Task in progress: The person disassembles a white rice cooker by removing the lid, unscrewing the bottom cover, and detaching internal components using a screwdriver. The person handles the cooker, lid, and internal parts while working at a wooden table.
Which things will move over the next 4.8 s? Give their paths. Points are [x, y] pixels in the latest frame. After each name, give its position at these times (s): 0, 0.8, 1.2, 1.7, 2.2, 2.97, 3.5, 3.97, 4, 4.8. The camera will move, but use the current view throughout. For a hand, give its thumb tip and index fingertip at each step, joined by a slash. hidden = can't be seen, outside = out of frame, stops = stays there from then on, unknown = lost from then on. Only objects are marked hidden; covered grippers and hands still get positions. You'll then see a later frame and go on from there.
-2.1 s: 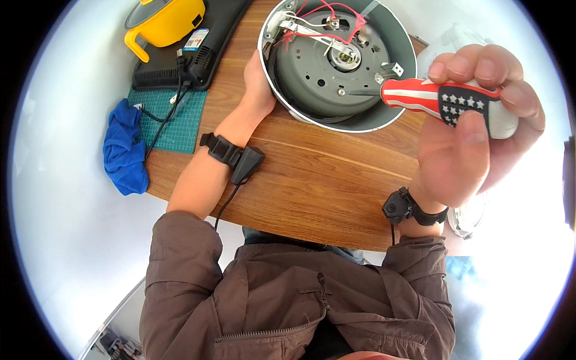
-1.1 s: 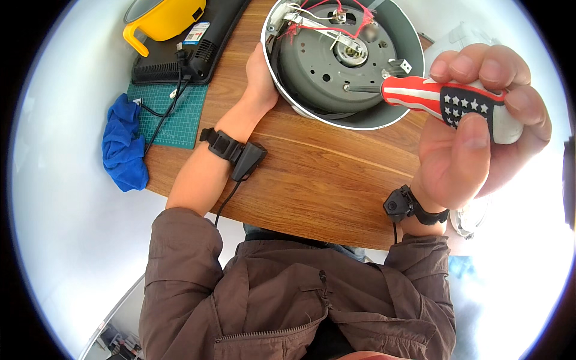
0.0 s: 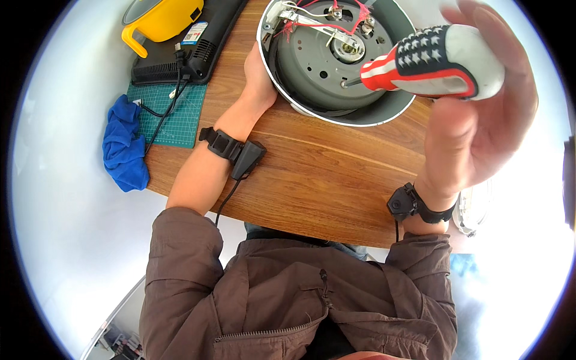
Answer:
white rice cooker with exposed wiring: [339, 53] [334, 51] [335, 51] [333, 52] [332, 52] [353, 58] [357, 53] stops
stars-and-stripes screwdriver: [409, 66] [426, 58] [430, 56] [435, 58] [458, 88] [381, 83] [384, 72] [376, 79] [376, 79] [382, 68]
small silver screw: [344, 84] [359, 86] [362, 86] [365, 87] [364, 89] [346, 85] hidden hidden hidden hidden
left hand: [269, 35]/[290, 28] [269, 37]/[286, 29] [268, 38]/[284, 28] [269, 37]/[286, 26] [268, 36]/[287, 28] [276, 40]/[296, 47] [283, 34]/[306, 47] [288, 31]/[312, 40] [288, 31]/[311, 41] [283, 32]/[306, 42]

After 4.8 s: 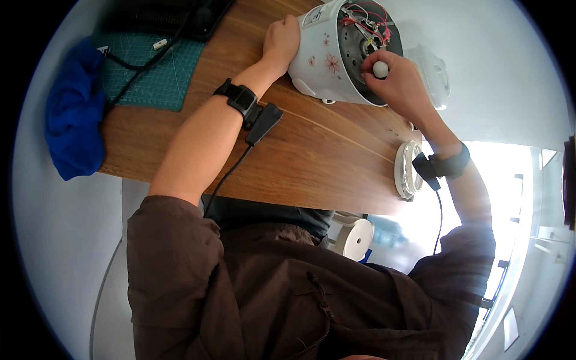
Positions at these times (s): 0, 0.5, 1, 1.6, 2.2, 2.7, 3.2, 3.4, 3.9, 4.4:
stars-and-stripes screwdriver: [382, 69] [375, 83] [382, 77] [379, 68] [375, 77] [410, 64] [459, 89] [438, 94] [426, 86] [425, 76]
right hand: [366, 75]/[369, 70] [371, 82]/[371, 77] [372, 79]/[374, 73] [363, 72]/[368, 68] [368, 77]/[371, 73] [370, 85]/[374, 82] [494, 85]/[484, 80] [467, 88]/[470, 85] [448, 78]/[456, 71] [449, 84]/[472, 66]

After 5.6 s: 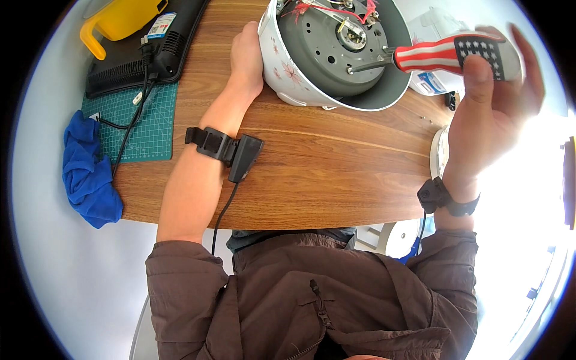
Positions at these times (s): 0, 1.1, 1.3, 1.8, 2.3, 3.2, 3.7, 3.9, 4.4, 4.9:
white rice cooker with exposed wiring: [335, 45] [333, 45] [331, 45] [333, 45] [327, 44] [332, 44] [332, 44] [333, 44] [333, 43] [317, 40]
stars-and-stripes screwdriver: [434, 56] [430, 53] [432, 64] [437, 80] [400, 70] [372, 68] [366, 66] [369, 68] [414, 94] [411, 105]
small silver screw: [350, 70] [348, 70] [346, 70] [347, 70] [344, 68] [345, 71] [346, 70] [347, 70] [382, 88] [410, 106]
left hand: [253, 26]/[273, 33] [252, 26]/[270, 33] [251, 26]/[269, 32] [252, 26]/[271, 32] [247, 25]/[266, 33] [251, 25]/[271, 33] [253, 25]/[271, 33] [253, 25]/[272, 32] [250, 24]/[267, 30] [254, 19]/[264, 8]
right hand: [484, 59]/[502, 28] [480, 63]/[512, 38] [488, 73]/[523, 44] [496, 121]/[533, 86] [378, 63]/[384, 58] [356, 69]/[363, 68] [358, 68]/[358, 63] [361, 69]/[358, 62] [406, 92]/[406, 88] [403, 95]/[401, 93]

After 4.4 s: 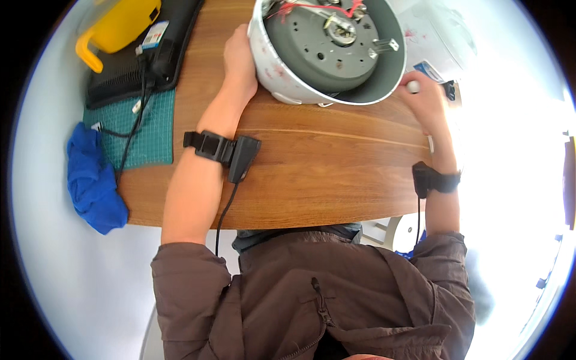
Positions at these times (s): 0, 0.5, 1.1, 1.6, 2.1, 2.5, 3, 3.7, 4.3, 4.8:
white rice cooker with exposed wiring: [328, 40] [312, 38] [303, 45] [311, 58] [312, 58] [327, 59] [324, 61] [334, 58] stops
stars-and-stripes screwdriver: [413, 86] [411, 98] [494, 91] [481, 94] [490, 96] [465, 80] [473, 101] [466, 87] [460, 82] [461, 81]
small silver screw: [376, 81] [407, 98] [407, 98] hidden hidden hidden hidden hidden hidden hidden
small silver screw: hidden [398, 33] [398, 33] [398, 33] [401, 48] [382, 52] [390, 56] [384, 49] stops
left hand: [245, 27]/[262, 32] [248, 22]/[257, 10] [242, 27]/[256, 14] [241, 36]/[260, 25] [237, 33]/[258, 25] [243, 24]/[268, 32] [242, 22]/[267, 21] [246, 21]/[269, 29] stops
right hand: [405, 86]/[404, 81] [402, 88]/[400, 86] [541, 128]/[527, 126] [532, 141]/[512, 129] [534, 156]/[510, 89] [489, 83]/[496, 79] [487, 135]/[508, 97] [489, 103]/[503, 75] [479, 115]/[495, 71] [486, 105]/[495, 71]

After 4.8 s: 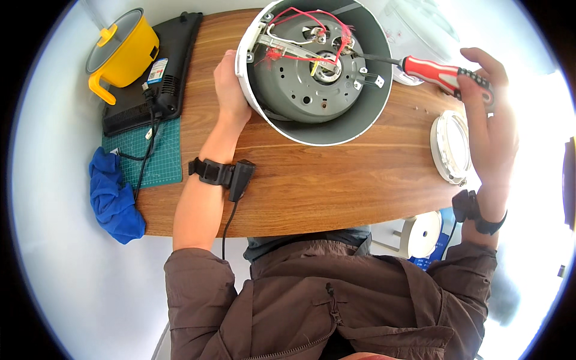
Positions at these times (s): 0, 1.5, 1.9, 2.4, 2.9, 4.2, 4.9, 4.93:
white rice cooker with exposed wiring: [314, 70] [313, 65] [312, 65] [311, 66] [310, 66] [308, 61] [301, 57] [299, 56]
stars-and-stripes screwdriver: [431, 71] [426, 55] [423, 54] [423, 53] [421, 53] [419, 48] [444, 52] [447, 55]
small silver screw: [354, 55] [350, 51] [349, 50] [347, 50] [347, 51] [344, 47] [368, 39] [369, 39]
right hand: [462, 90]/[465, 51] [451, 69]/[447, 22] [453, 56]/[451, 18] [449, 66]/[442, 25] [445, 62]/[441, 17] [446, 53]/[447, 24] [472, 63]/[480, 48] [472, 67]/[481, 54]

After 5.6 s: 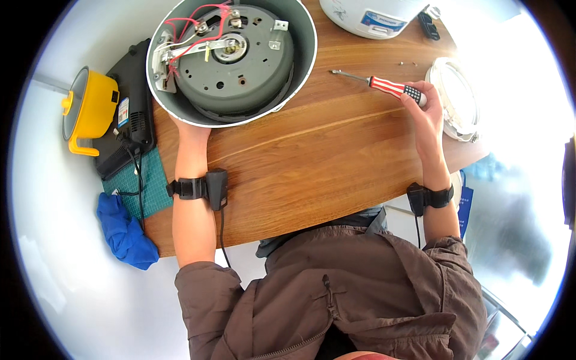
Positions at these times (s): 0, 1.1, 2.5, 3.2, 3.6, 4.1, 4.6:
white rice cooker with exposed wiring: [231, 53] [228, 54] [234, 56] [249, 57] [217, 65] [219, 69] [222, 69]
stars-and-stripes screwdriver: [383, 85] [372, 95] [386, 102] [412, 89] [304, 103] [283, 122] [280, 117]
small silver screw: [334, 71] [344, 78] [336, 68] hidden hidden hidden hidden
left hand: [173, 78]/[178, 59] [174, 75]/[182, 56] [173, 71]/[183, 53] [169, 78]/[185, 69] [135, 89]/[151, 81] [130, 91]/[152, 75] [129, 91]/[153, 75]
right hand: [404, 94]/[411, 87] [363, 96]/[369, 80] [383, 88]/[390, 70] [406, 103]/[412, 81] [326, 126]/[351, 105] [315, 144]/[343, 130] [311, 137]/[328, 121]

